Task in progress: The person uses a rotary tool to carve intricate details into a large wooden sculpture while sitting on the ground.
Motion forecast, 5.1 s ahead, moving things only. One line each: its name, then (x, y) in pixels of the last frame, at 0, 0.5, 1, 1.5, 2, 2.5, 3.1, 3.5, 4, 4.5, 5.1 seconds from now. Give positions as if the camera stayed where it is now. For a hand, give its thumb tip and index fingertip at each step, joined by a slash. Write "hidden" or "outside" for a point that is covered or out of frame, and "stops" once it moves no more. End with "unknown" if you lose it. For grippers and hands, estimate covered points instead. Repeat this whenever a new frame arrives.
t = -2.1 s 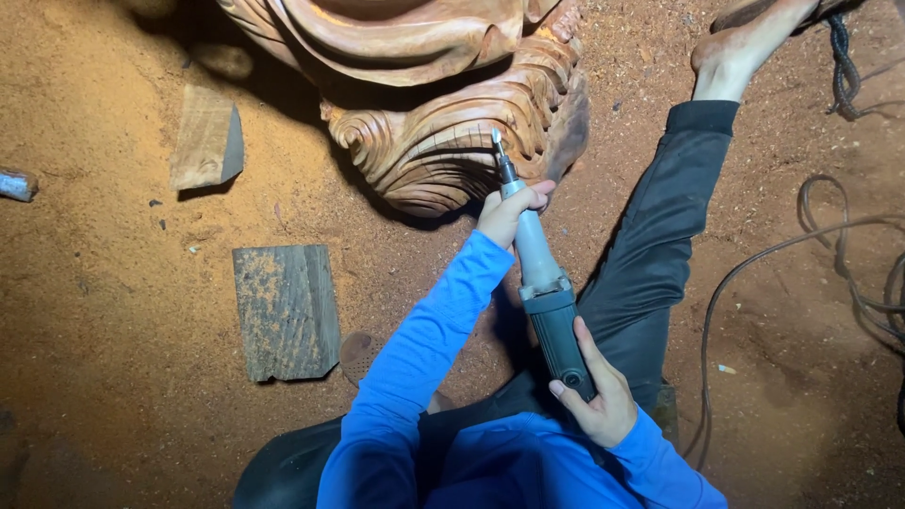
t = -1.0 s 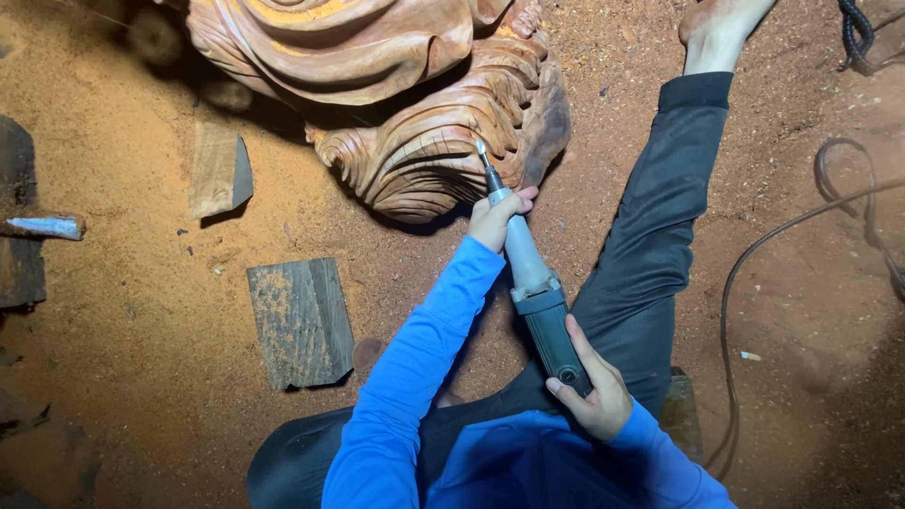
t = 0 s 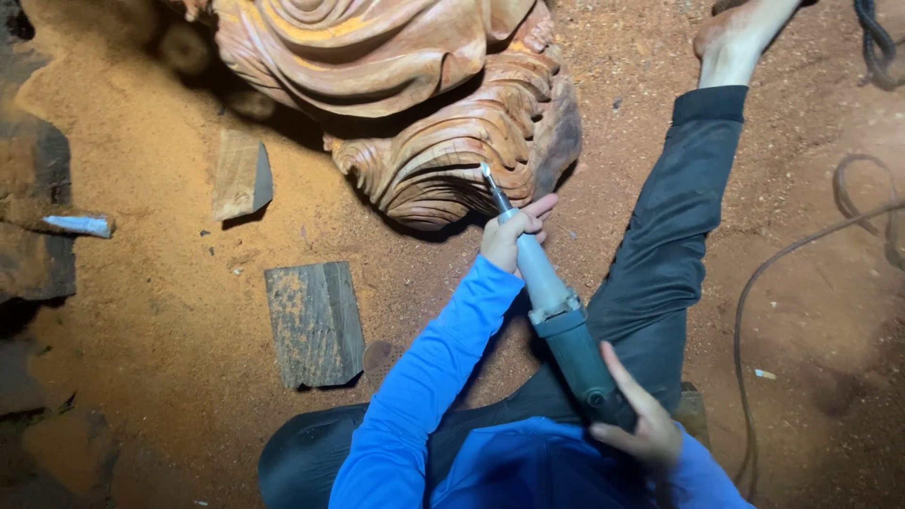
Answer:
grey and teal rotary grinder: (554, 308) (552, 285) (575, 297) (572, 271) (569, 289) (548, 292) (552, 295) (549, 302) (553, 301) (552, 300) (559, 301)
left hand: (536, 227)/(550, 200) (523, 197)/(533, 179) (548, 208)/(553, 190) (528, 183)/(536, 173) (545, 203)/(548, 187) (524, 210)/(525, 213) (539, 212)/(546, 198) stops
right hand: (593, 429)/(607, 349) (608, 397)/(616, 333) (626, 411)/(637, 347) (647, 389)/(648, 317) (618, 400)/(629, 340) (595, 399)/(605, 344) (591, 403)/(605, 348) (580, 409)/(597, 354) (589, 407)/(604, 352) (587, 406)/(602, 351) (598, 410)/(611, 353)

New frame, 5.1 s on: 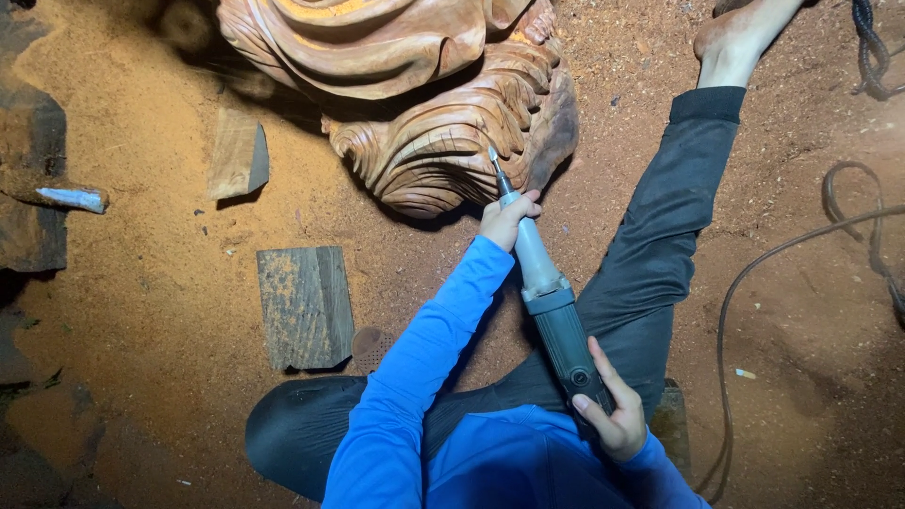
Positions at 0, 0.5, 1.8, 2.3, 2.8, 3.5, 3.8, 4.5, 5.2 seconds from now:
grey and teal rotary grinder: (546, 291) (555, 295) (521, 318) (505, 308) (485, 299) (475, 294) (469, 292) (452, 287) (488, 297)
left hand: (534, 208)/(538, 193) (538, 212)/(537, 194) (537, 225)/(531, 232) (515, 214)/(519, 219) (492, 206)/(493, 212) (473, 204)/(480, 206) (462, 206)/(470, 213) (433, 206)/(440, 213) (483, 207)/(472, 219)
right hand: (578, 398)/(593, 344) (598, 406)/(610, 346) (518, 448)/(557, 363) (500, 436)/(544, 350) (480, 424)/(526, 340) (474, 414)/(517, 329) (472, 410)/(513, 326) (466, 399)/(497, 315) (498, 420)/(539, 339)

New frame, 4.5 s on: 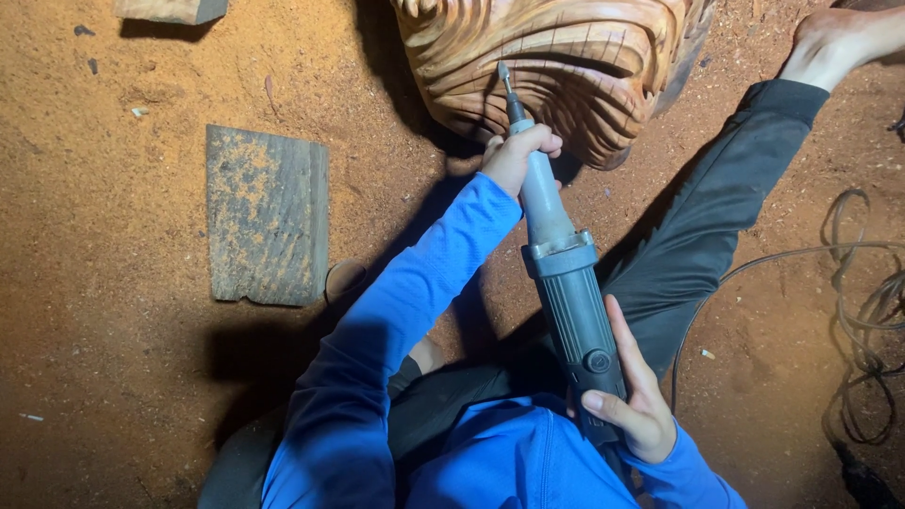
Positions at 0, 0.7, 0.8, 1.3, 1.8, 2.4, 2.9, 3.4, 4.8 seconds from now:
grey and teal rotary grinder: (559, 252) (595, 272) (603, 276) (622, 296) (569, 249) (590, 260) (611, 264) (597, 243) (567, 239)
left hand: (553, 139)/(536, 148) (616, 158)/(591, 170) (631, 163)/(612, 172) (641, 192)/(640, 163) (561, 148)/(564, 126) (602, 151)/(577, 151) (595, 150)/(579, 138) (578, 131)/(558, 141) (565, 137)/(577, 121)
right hand: (585, 397)/(612, 297) (596, 416)/(635, 327) (600, 419)/(640, 332) (626, 409)/(662, 335) (581, 347)/(612, 282) (589, 365)/(629, 298) (635, 391)/(667, 304) (625, 373)/(656, 281) (579, 350)/(616, 276)

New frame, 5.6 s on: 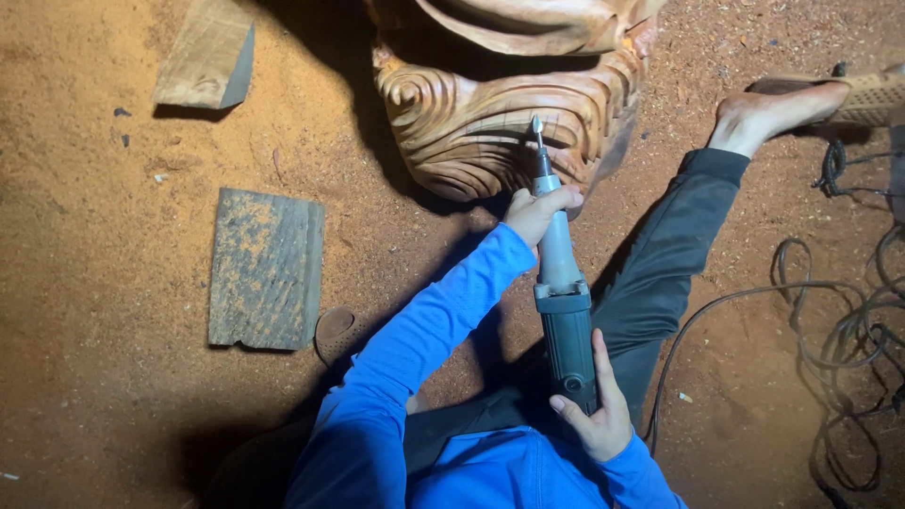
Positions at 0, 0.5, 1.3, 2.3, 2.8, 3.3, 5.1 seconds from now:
grey and teal rotary grinder: (563, 294) (557, 301) (567, 293) (540, 285) (492, 253) (486, 277) (544, 342)
left hand: (577, 196)/(578, 197) (551, 192)/(571, 174) (574, 189)/(577, 186) (562, 205)/(558, 199) (507, 172)/(500, 184) (522, 218)/(520, 199) (548, 261)/(549, 258)
right hand: (554, 397)/(600, 333) (574, 423)/(607, 342) (577, 419)/(611, 338) (530, 362)/(574, 296) (485, 328)/(510, 270) (456, 324)/(470, 306) unknown

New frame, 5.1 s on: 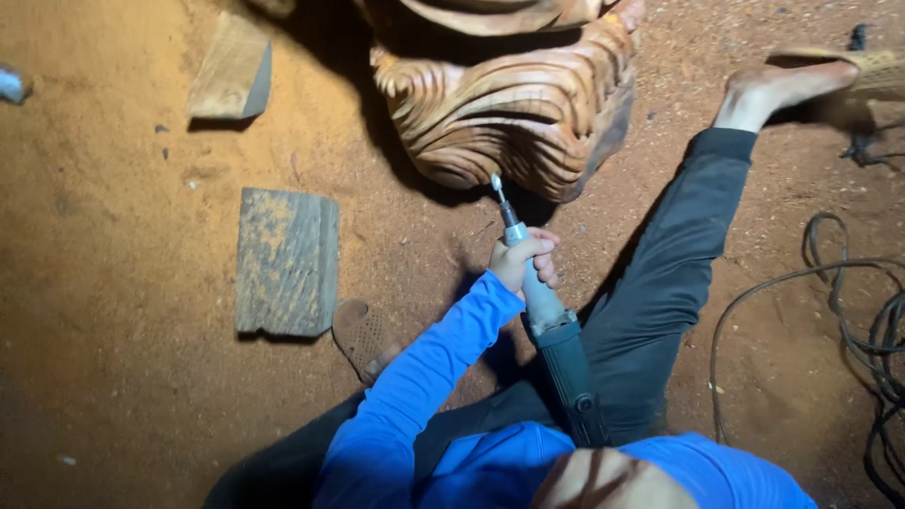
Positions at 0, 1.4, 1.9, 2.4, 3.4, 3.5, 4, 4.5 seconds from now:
grey and teal rotary grinder: (550, 322) (493, 264) (482, 269) (477, 271) (466, 273) (464, 272) (453, 274) (444, 273)
left hand: (551, 240)/(552, 238) (493, 169)/(496, 186) (477, 178)/(479, 193) (468, 185)/(477, 187) (469, 180)/(474, 191) (467, 181)/(472, 190) (452, 186)/(470, 178) (439, 191)/(464, 175)

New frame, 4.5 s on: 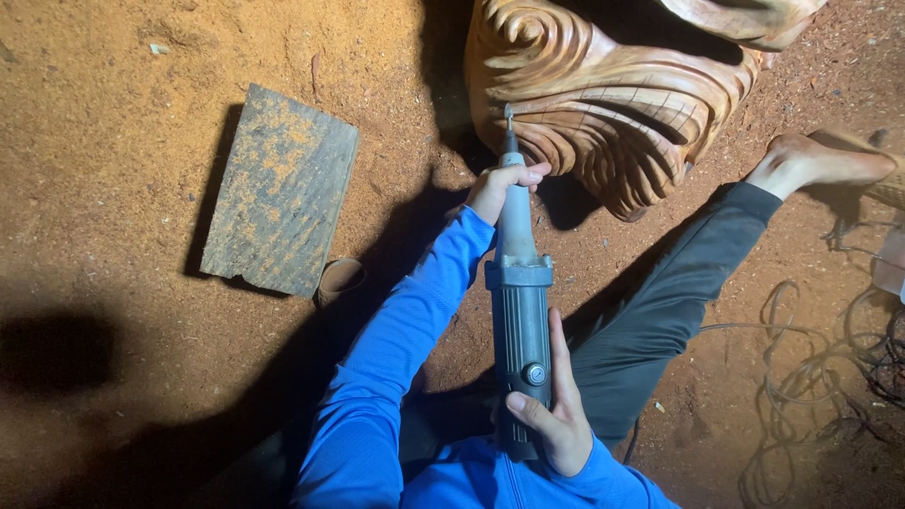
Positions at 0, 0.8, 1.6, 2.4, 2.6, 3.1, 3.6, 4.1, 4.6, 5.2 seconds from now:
grey and teal rotary grinder: (519, 273) (539, 277) (588, 287) (597, 285) (597, 285) (613, 290) (629, 303) (642, 329) (612, 343) (681, 318)
left hand: (532, 176)/(549, 163) (557, 179)/(557, 174) (598, 188)/(591, 200) (604, 187)/(597, 194) (604, 186)/(597, 193) (631, 188)/(609, 191) (664, 203)/(643, 206) (689, 231)/(661, 235) (652, 262)/(657, 248) (713, 224)/(694, 192)
right hand: (513, 396)/(556, 309) (534, 401)/(577, 318) (589, 397)/(624, 319) (602, 401)/(633, 319) (601, 401)/(635, 319) (610, 408)/(648, 327) (618, 422)/(659, 344) (618, 447)/(660, 372) (587, 431)/(628, 369) (677, 417)/(704, 365)

